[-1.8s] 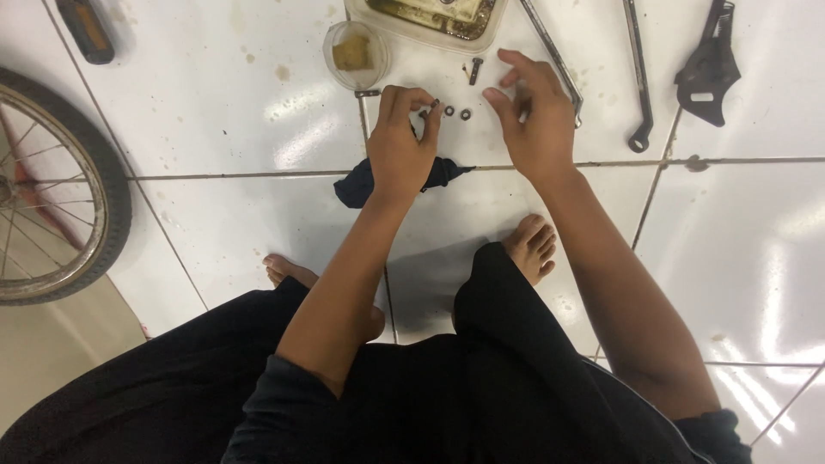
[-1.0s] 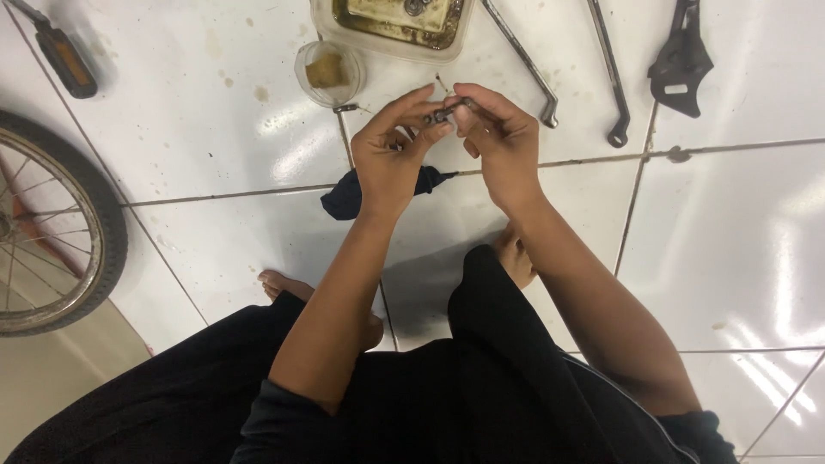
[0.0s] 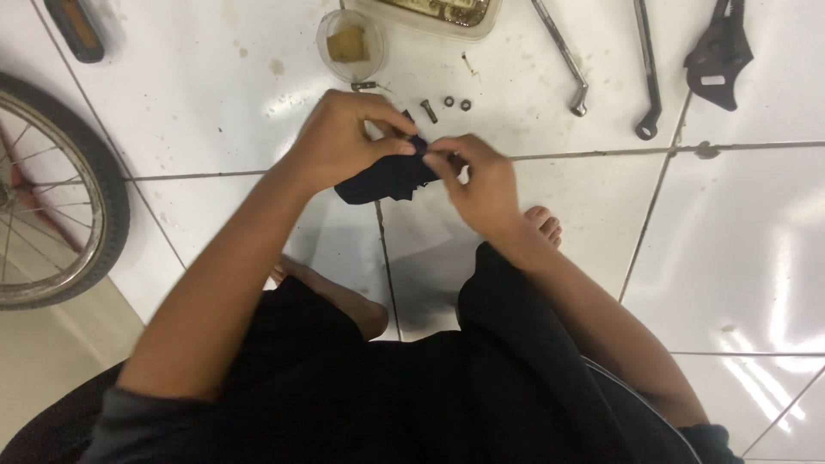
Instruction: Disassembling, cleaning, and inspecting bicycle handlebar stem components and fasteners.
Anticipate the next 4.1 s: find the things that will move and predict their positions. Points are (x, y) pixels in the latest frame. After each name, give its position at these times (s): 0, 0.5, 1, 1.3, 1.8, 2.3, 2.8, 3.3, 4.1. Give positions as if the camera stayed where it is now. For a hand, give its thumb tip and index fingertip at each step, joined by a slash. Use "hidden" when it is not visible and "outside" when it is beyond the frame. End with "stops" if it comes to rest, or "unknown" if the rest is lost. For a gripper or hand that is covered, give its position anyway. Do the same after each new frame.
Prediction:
dark metal bolt: (434, 137) (405, 166) (412, 157) (419, 154) (411, 143) (349, 230) (309, 231) (313, 244) (331, 247)
dark navy rag: (391, 177) (392, 171) (400, 167) (408, 167) (390, 166) stops
small yellow sponge: (347, 44) (347, 44) (347, 44) (347, 44) (347, 44) (347, 44) hidden hidden (310, 52)
left hand: (405, 144)/(412, 132) (376, 144)/(375, 134) (396, 167)/(380, 151) (397, 163)/(388, 154) (417, 164)/(413, 121) (345, 244)/(343, 209) (314, 237)/(290, 217) (319, 254)/(297, 236) (335, 254)/(316, 231)
right hand: (431, 156)/(434, 148) (412, 168)/(413, 160) (414, 160)/(415, 152) (423, 157)/(426, 149) (417, 146)/(408, 138) (387, 187)/(387, 177) (362, 53)/(341, 53) (354, 36)/(360, 46) (326, 64)/(336, 47)

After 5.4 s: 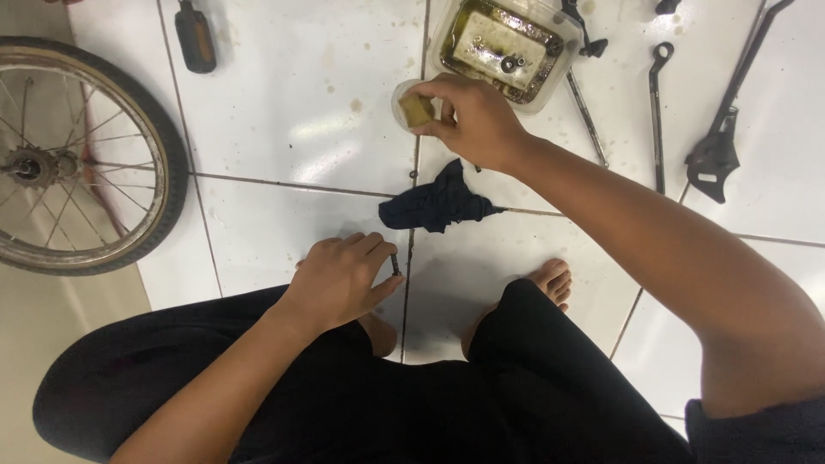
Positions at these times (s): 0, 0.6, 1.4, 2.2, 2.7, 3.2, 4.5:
dark metal bolt: (394, 264) (398, 265) (401, 267) (401, 272) (397, 266) (398, 266) (399, 245)
left hand: (396, 274)/(387, 251) (400, 275)/(390, 251) (402, 278)/(388, 259) (402, 281)/(389, 268) (399, 275)/(390, 254) (403, 276)/(395, 252) (400, 253)/(390, 228)
right hand: (425, 134)/(415, 96) (439, 115)/(424, 108) (436, 120)/(409, 107) (439, 112)/(406, 98) (420, 118)/(408, 90) (435, 117)/(415, 105) (418, 113)/(406, 90)

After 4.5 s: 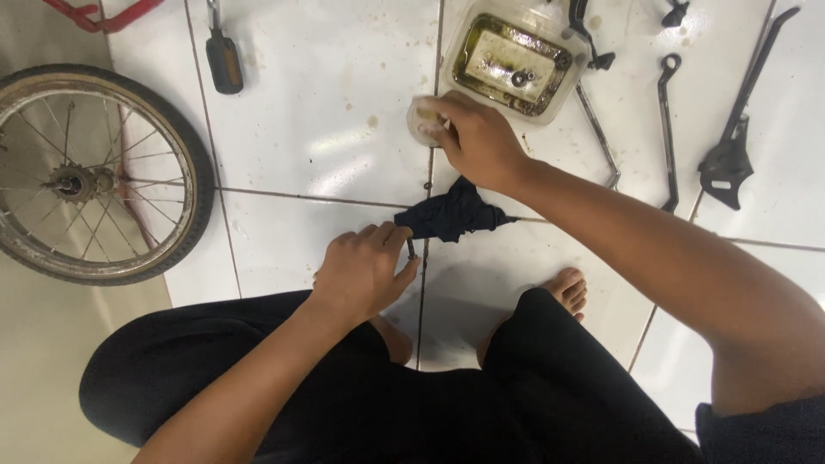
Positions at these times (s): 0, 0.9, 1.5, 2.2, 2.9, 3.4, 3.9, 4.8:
dark metal bolt: (411, 247) (414, 254) (399, 231) (394, 185) (396, 223) (412, 217) (408, 214) (396, 198)
small yellow sponge: (429, 117) (426, 124) (427, 124) (400, 174) (413, 216) (425, 205) (421, 199) (406, 181)
left hand: (412, 256)/(403, 232) (411, 261)/(407, 238) (404, 240)/(393, 214) (392, 187)/(382, 156) (400, 227)/(407, 199) (413, 223)/(405, 206) (414, 217)/(398, 212) (385, 199)/(395, 221)
right hand: (430, 123)/(419, 102) (434, 116)/(435, 117) (439, 124)/(425, 115) (413, 172)/(394, 145) (422, 216)/(408, 198) (430, 218)/(427, 204) (428, 209)/(419, 196) (422, 183)/(410, 172)

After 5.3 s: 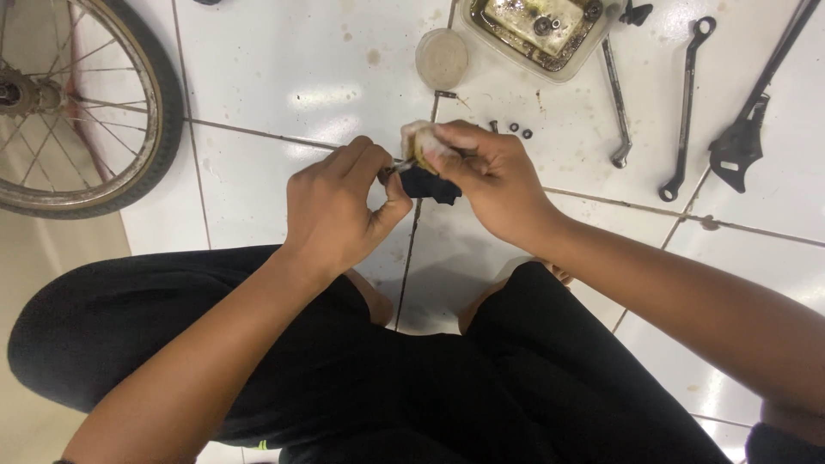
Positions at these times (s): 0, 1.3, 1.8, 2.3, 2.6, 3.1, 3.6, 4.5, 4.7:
dark metal bolt: (398, 168) hidden (398, 188) (394, 200) (394, 208) (394, 211) (404, 206) (425, 190) (431, 197)
dark navy rag: (433, 183) (433, 183) (433, 183) (440, 169) (443, 169) (444, 148) (465, 156) (441, 210) (439, 216)
small yellow sponge: (421, 146) (431, 170) (446, 67) (437, 55) stops
left hand: (398, 175)/(385, 176) (407, 174)/(394, 177) (399, 188)/(390, 187) (400, 202)/(384, 201) (399, 207)/(386, 205) (397, 209)/(386, 208) (390, 202)/(385, 206) (419, 188)/(411, 188) (423, 196)/(409, 193)
right hand: (426, 147)/(415, 122) (424, 173)/(412, 152) (437, 87)/(432, 57) (469, 189)/(459, 174) (490, 182)/(457, 168) (483, 151)/(459, 134) (495, 157)/(476, 142) (458, 213)/(439, 170) (452, 222)/(432, 165)

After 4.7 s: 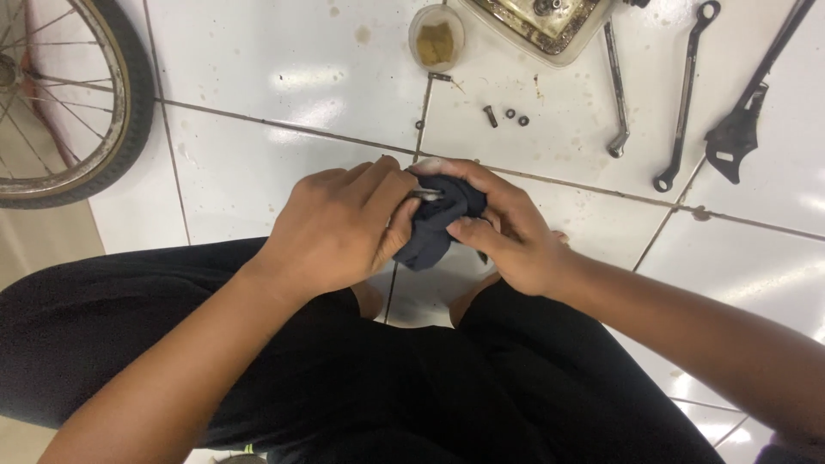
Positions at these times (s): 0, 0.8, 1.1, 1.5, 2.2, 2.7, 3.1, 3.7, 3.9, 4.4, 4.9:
dark navy rag: (438, 217) (437, 225) (438, 235) (445, 234) (438, 233) (447, 246) (433, 241) (430, 235) (428, 229) (438, 233) (449, 232)
left hand: (420, 193)/(403, 189) (421, 209)/(408, 157) (411, 223)/(430, 199) (427, 225)/(425, 196) (421, 182)/(417, 208) (434, 211)/(430, 190) (418, 202)/(414, 177) (418, 193)/(402, 239) (415, 189)/(406, 243) (421, 193)/(405, 228) (423, 193)/(413, 199)
right hand: (448, 220)/(428, 159) (446, 198)/(425, 175) (436, 217)/(418, 201) (430, 209)/(421, 185) (432, 205)/(427, 183) (461, 188)/(432, 217) (439, 193)/(417, 217) (422, 227)/(432, 219) (422, 222)/(428, 212) (429, 220)/(437, 212) (440, 203)/(434, 203)

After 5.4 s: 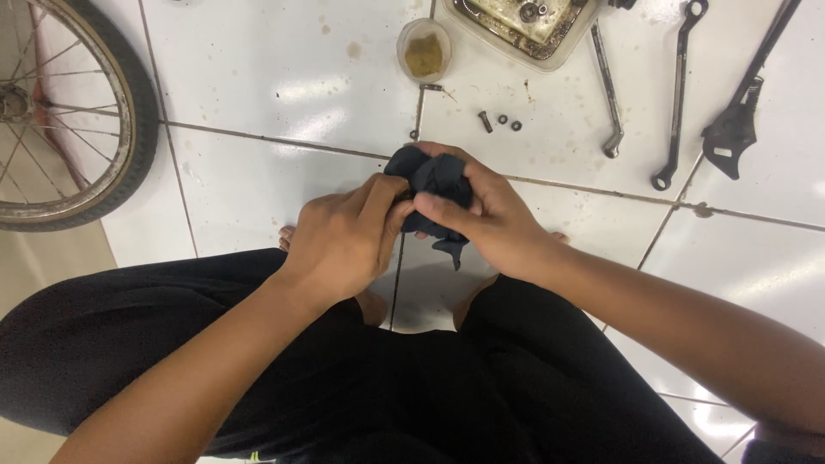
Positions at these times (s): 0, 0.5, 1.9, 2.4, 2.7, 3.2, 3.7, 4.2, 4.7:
dark metal bolt: hidden hidden (414, 190) (409, 195) (411, 198) (416, 203) (410, 198) (392, 206) (397, 216)
dark navy rag: (432, 191) (427, 198) (433, 206) (430, 209) (430, 213) (429, 209) (434, 208) (457, 170) (480, 182)
left hand: (409, 198)/(401, 188) (415, 199)/(379, 177) (417, 196)/(397, 160) (413, 198)/(404, 182) (415, 202)/(390, 200) (412, 189)/(391, 194) (411, 189)/(390, 184) (403, 207)/(384, 205) (405, 215)/(388, 215)
right hand: (419, 197)/(414, 150) (425, 213)/(413, 159) (434, 194)/(409, 164) (432, 199)/(405, 162) (418, 223)/(397, 173) (433, 185)/(401, 167) (433, 187)/(408, 174) (464, 183)/(457, 146) (518, 136)/(518, 145)

